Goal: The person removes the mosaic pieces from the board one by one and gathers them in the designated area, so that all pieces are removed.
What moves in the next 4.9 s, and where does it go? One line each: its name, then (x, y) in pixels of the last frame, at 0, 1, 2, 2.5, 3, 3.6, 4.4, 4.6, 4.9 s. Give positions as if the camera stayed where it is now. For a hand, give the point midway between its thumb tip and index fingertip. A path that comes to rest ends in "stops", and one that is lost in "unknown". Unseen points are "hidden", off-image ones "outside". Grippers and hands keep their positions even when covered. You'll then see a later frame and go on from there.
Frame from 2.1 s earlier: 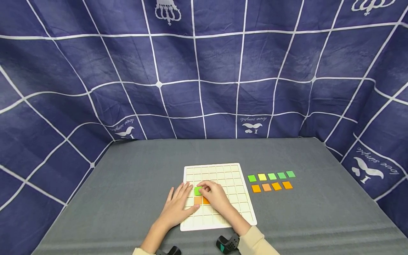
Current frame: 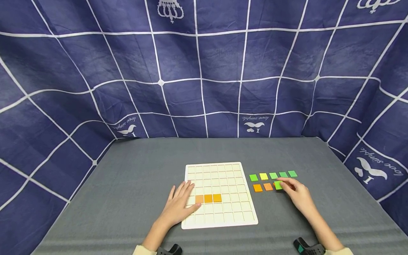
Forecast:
lime green square tile: (279, 186) (299, 183) stops
right hand: (279, 183) (301, 182) (303, 182) (299, 179) (263, 184) (218, 195) (216, 199) stops

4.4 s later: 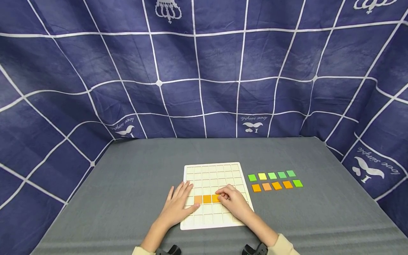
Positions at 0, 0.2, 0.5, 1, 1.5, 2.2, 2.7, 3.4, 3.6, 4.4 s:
orange square tile: (216, 198) (216, 198) (216, 198) (216, 198) (216, 198) (216, 198) (217, 198) (219, 195) (225, 194) (265, 196)
right hand: (215, 199) (215, 199) (215, 199) (214, 199) (214, 200) (212, 200) (212, 199) (215, 196) (220, 195) (263, 195)

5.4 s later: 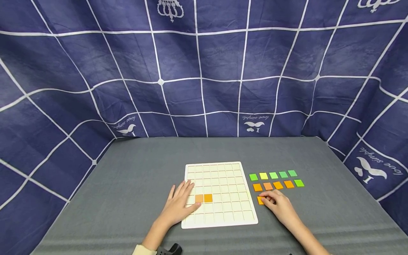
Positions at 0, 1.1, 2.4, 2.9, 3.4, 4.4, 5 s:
right hand: (259, 201) (262, 194) (203, 199) stops

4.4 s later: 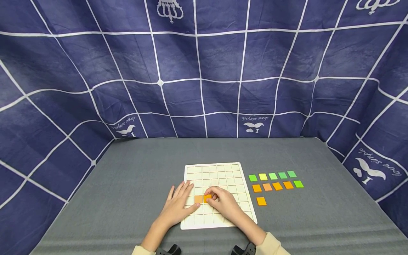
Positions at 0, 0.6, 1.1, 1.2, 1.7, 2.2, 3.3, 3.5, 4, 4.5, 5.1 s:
orange square tile: (208, 198) (208, 197) (208, 195) (207, 196) (205, 198) (206, 200) (259, 196) (270, 197) (277, 198) (273, 199) (273, 199)
right hand: (203, 201) (203, 199) (202, 196) (202, 196) (201, 200) (201, 201) (256, 195) (267, 195) (274, 197) stops

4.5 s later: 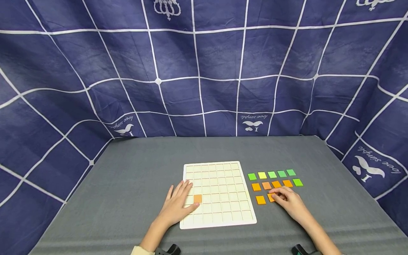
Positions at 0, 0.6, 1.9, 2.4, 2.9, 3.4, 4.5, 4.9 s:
right hand: (269, 196) (272, 194) (266, 190) (219, 195) (195, 199) (194, 201) (195, 200) (195, 197)

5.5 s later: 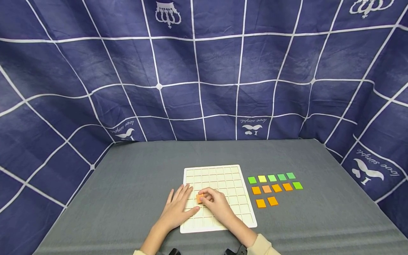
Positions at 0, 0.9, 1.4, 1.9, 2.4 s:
pale peach square tile: (200, 198) (239, 193) (278, 195) (282, 198) hidden
right hand: (195, 199) (236, 193) (277, 193) (280, 195) unknown

